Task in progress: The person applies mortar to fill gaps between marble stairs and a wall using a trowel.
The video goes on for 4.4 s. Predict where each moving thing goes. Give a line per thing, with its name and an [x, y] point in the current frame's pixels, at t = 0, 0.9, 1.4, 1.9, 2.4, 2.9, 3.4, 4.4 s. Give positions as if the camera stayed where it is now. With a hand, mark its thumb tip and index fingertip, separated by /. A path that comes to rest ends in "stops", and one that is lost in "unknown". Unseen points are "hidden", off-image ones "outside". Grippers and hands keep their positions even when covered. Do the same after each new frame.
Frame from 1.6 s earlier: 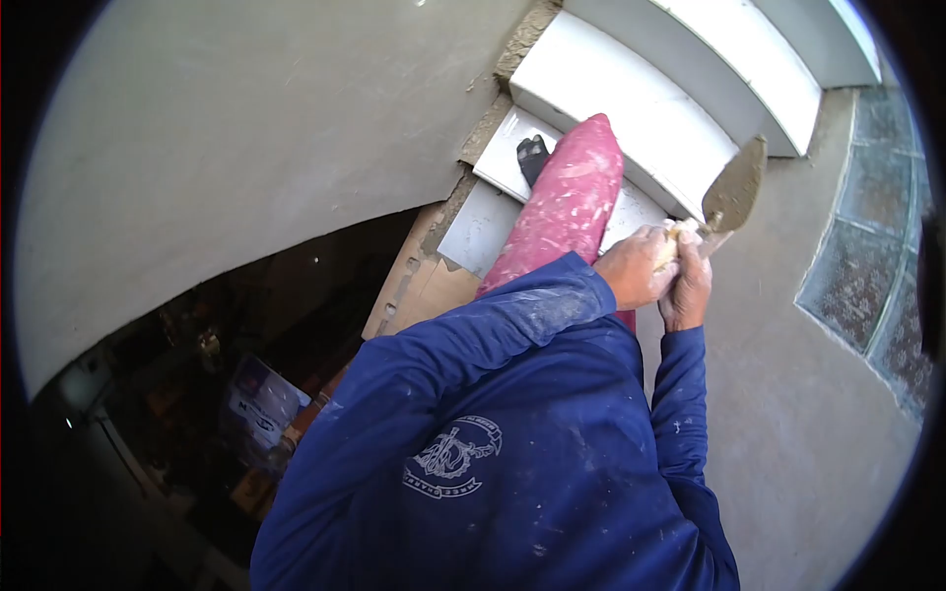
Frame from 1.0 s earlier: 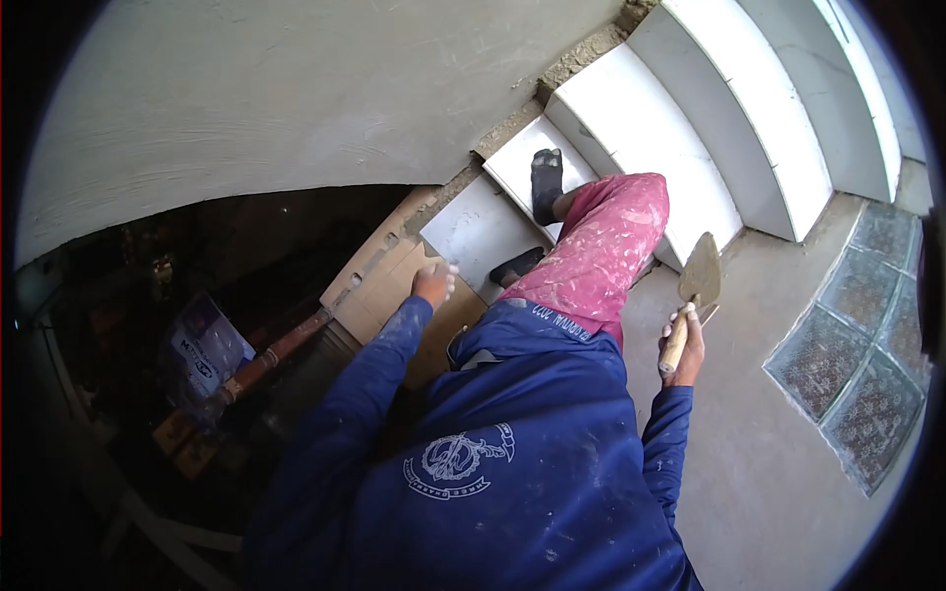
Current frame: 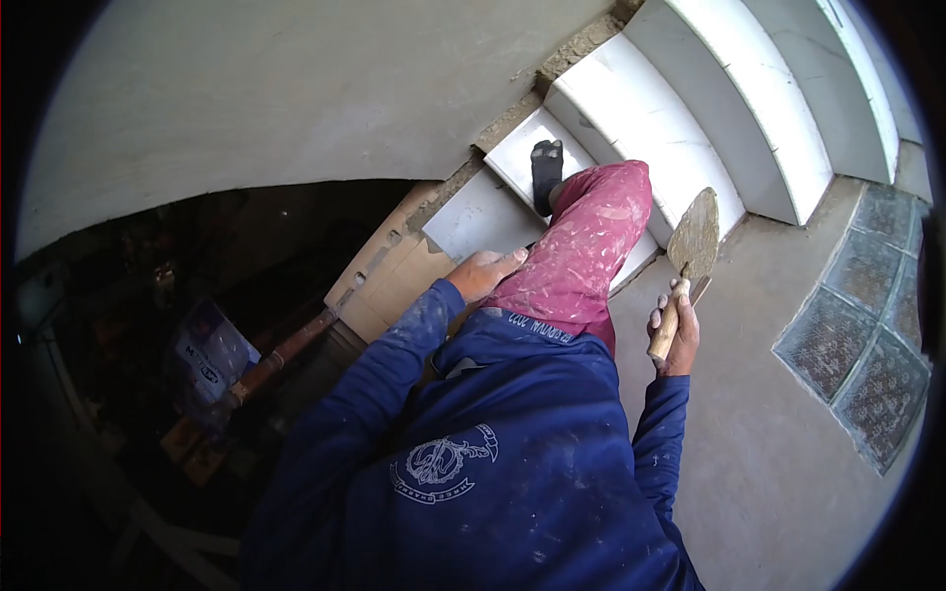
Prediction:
pointed trowel with wooden handle: [687, 266] [483, 256] [467, 237] [518, 206] [510, 209] [509, 178] [511, 108] [532, 97]
thin flat gray strip: [699, 291] [507, 293] [504, 328] [570, 208] [541, 217] stops
left hand: [520, 258]/[519, 271] [472, 279]/[477, 285] [451, 250]/[451, 259] [500, 224]/[503, 226] [483, 214]/[491, 229] [458, 172]/[468, 177] [498, 168]/[498, 146] [497, 171]/[496, 147]
right hand: [686, 296]/[674, 282] [487, 306]/[502, 289] [491, 327]/[490, 326] [569, 215]/[581, 206] [488, 215]/[484, 211] [495, 195]/[508, 183] [504, 128]/[519, 114] [525, 111]/[541, 99]

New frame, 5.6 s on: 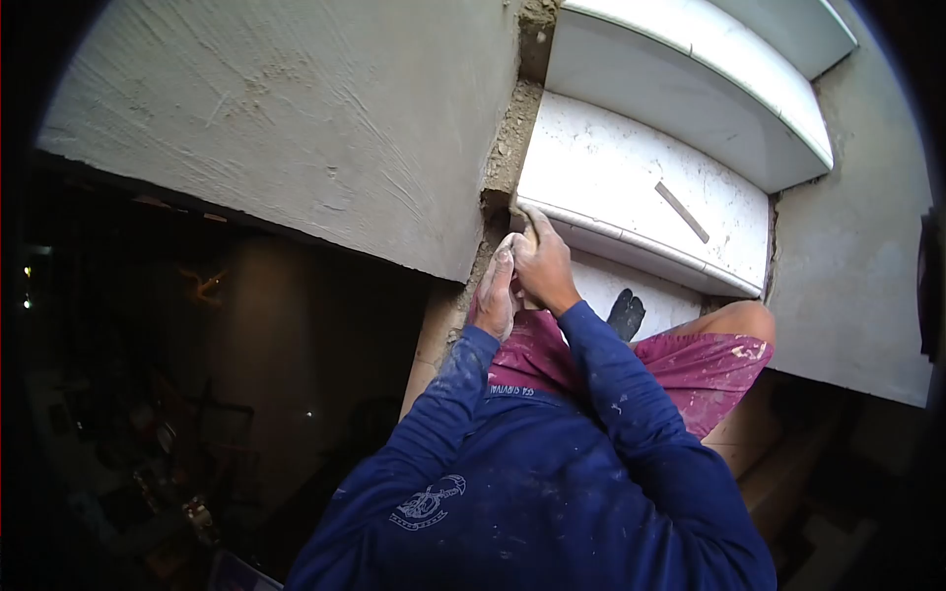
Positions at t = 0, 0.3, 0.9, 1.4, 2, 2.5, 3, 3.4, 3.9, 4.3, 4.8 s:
pointed trowel with wooden handle: [514, 207] [507, 210] [522, 155] [530, 133] [523, 147] [522, 141] [514, 151] [517, 170] [513, 180] [510, 192] [522, 197]
left hand: [500, 253]/[515, 238] [500, 258]/[504, 243] [520, 200]/[534, 190] [534, 163]/[547, 161] [518, 193]/[545, 189] [520, 190]/[546, 190] [510, 189]/[539, 187] [521, 203]/[552, 200] [517, 216]/[547, 215] [511, 231]/[540, 230] [513, 228]/[539, 229]
right hand: [519, 235]/[528, 206] [508, 249]/[517, 219] [525, 193]/[528, 166] [541, 161]/[539, 140] [526, 188]/[531, 163] [526, 174]/[533, 154] [522, 184]/[528, 170] [526, 201]/[534, 184] [527, 211]/[533, 196] [521, 231]/[529, 213] [523, 227]/[534, 212]

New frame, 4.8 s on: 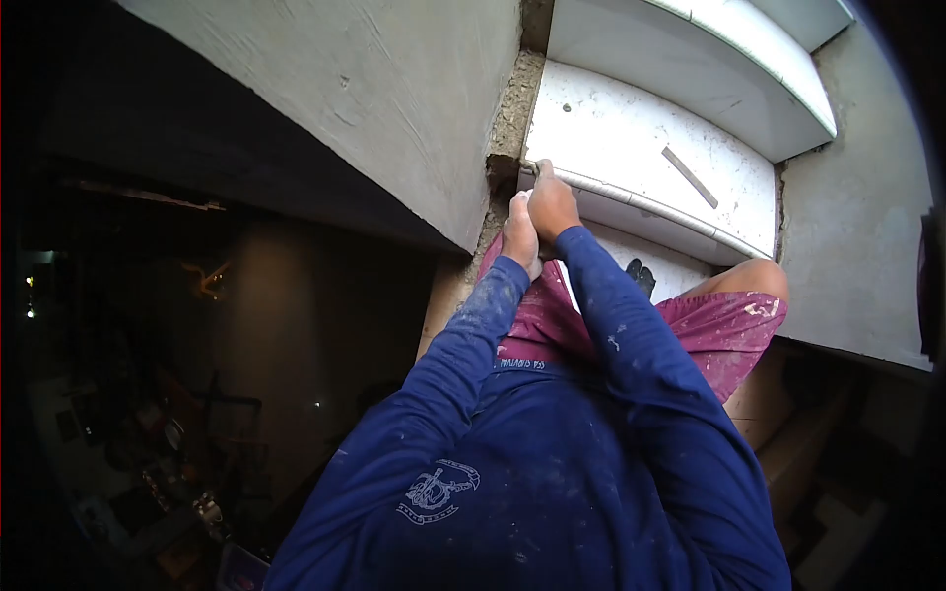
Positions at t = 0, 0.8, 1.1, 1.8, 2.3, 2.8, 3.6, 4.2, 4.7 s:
pointed trowel with wooden handle: [528, 160] [525, 157] [532, 182] [531, 215] [523, 189] [530, 202] [510, 155] [541, 138] [516, 150]
left hand: [520, 190]/[546, 191] [523, 181]/[543, 186] [545, 222]/[552, 213] [531, 229]/[543, 242] [521, 207]/[536, 227] [530, 213]/[546, 224] [403, 253]/[414, 222] [434, 140]/[302, 152] [450, 132]/[318, 137]
right hand: [529, 190]/[540, 174] [529, 177]/[535, 162] [538, 215]/[540, 192] [541, 232]/[522, 232] [535, 217]/[523, 211] [546, 229]/[541, 213] [513, 191]/[528, 173] [519, 179]/[538, 169] [506, 180]/[523, 172]

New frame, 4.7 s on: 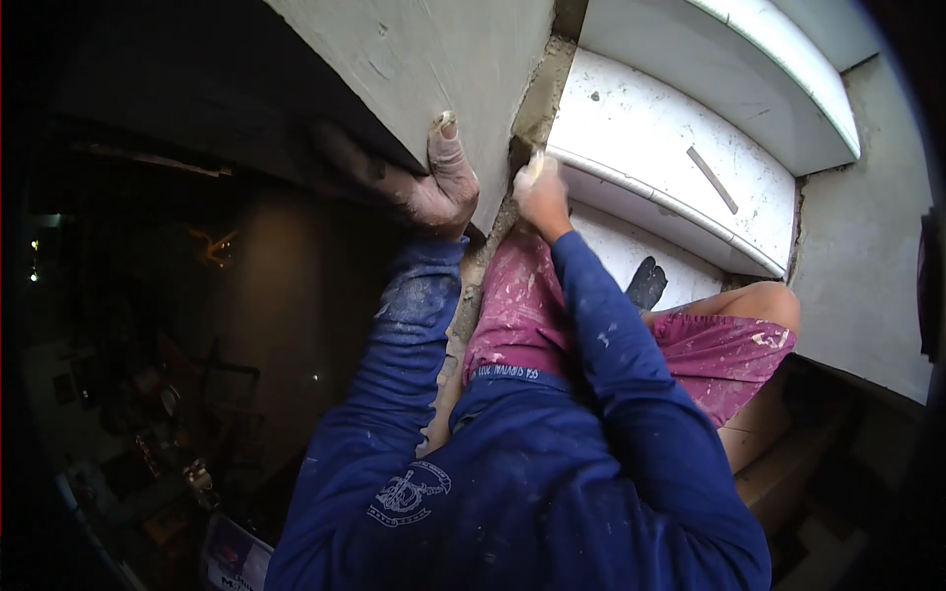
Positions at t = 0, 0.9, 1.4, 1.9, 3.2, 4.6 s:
pointed trowel with wooden handle: [535, 136] [538, 121] [535, 132] [567, 134] [565, 156] [548, 215]
left hand: [465, 117]/[313, 119] [462, 107]/[326, 100] [449, 109]/[317, 110] [455, 109]/[328, 110] [471, 102]/[341, 98] [505, 77]/[425, 54]
right hand: [522, 166]/[540, 159] [537, 139]/[552, 141] [537, 164]/[554, 162] [557, 177]/[571, 168] [563, 184]/[573, 174] [552, 239]/[554, 234]

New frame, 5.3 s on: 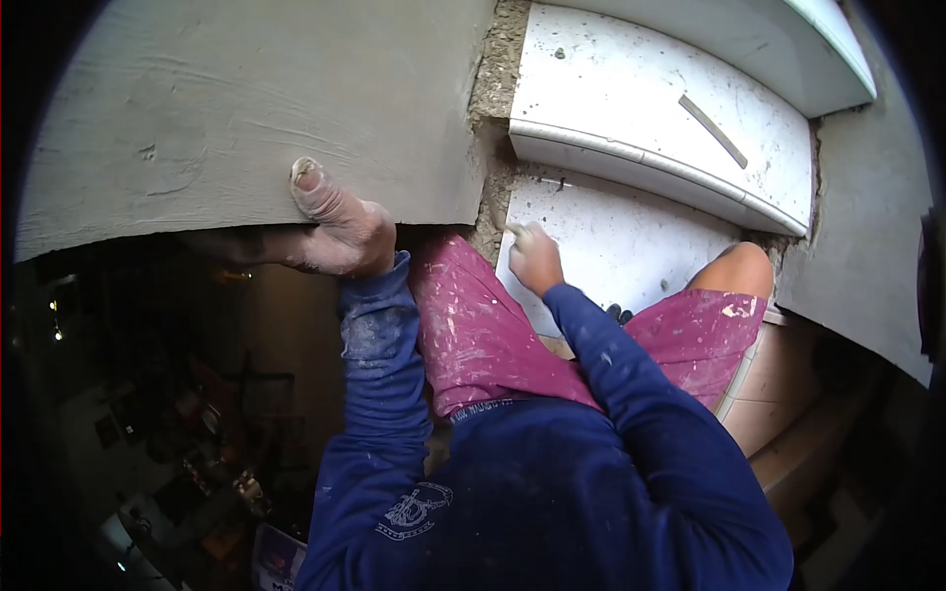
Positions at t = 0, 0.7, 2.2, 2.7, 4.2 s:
pointed trowel with wooden handle: [503, 214] [499, 236] [485, 216] [485, 187] [494, 85]
left hand: [313, 155]/[175, 221] [306, 171]/[163, 253] [297, 212]/[166, 281] [266, 258]/[153, 319] [239, 285]/[143, 340]
right hand: [514, 249]/[520, 241] [509, 260]/[512, 249] [501, 261]/[504, 251] [497, 255]/[506, 245] [511, 93]/[508, 125]

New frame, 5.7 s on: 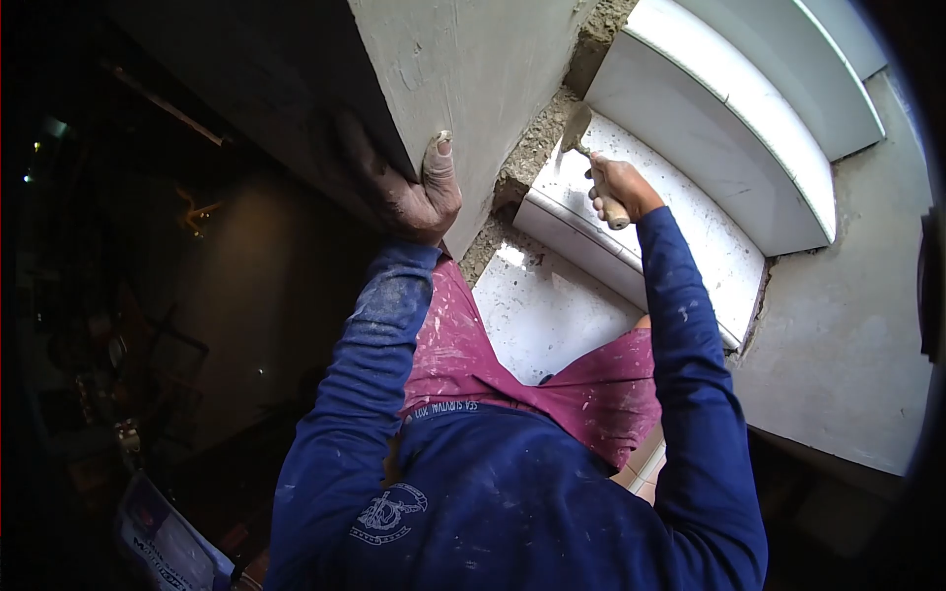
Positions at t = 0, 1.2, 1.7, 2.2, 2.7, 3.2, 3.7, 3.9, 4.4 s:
pointed trowel with wooden handle: [585, 151] [615, 140] [578, 181] [581, 115] [574, 157] [616, 193] [583, 161] [564, 161] [587, 162]
left hand: [452, 141]/[342, 110] [455, 142]/[349, 109] [456, 142]/[359, 108] [452, 139]/[352, 107] [442, 136]/[334, 114] [433, 97]/[318, 72] [472, 102]/[339, 62] [455, 100]/[326, 69] [441, 108]/[311, 84]
right hand: [595, 153]/[589, 176] [627, 178]/[631, 176] [606, 222]/[609, 224] [569, 145]/[574, 144] [579, 200]/[582, 206] [585, 238]/[605, 216] [560, 209]/[585, 188] [536, 217]/[560, 186] [546, 207]/[579, 180]

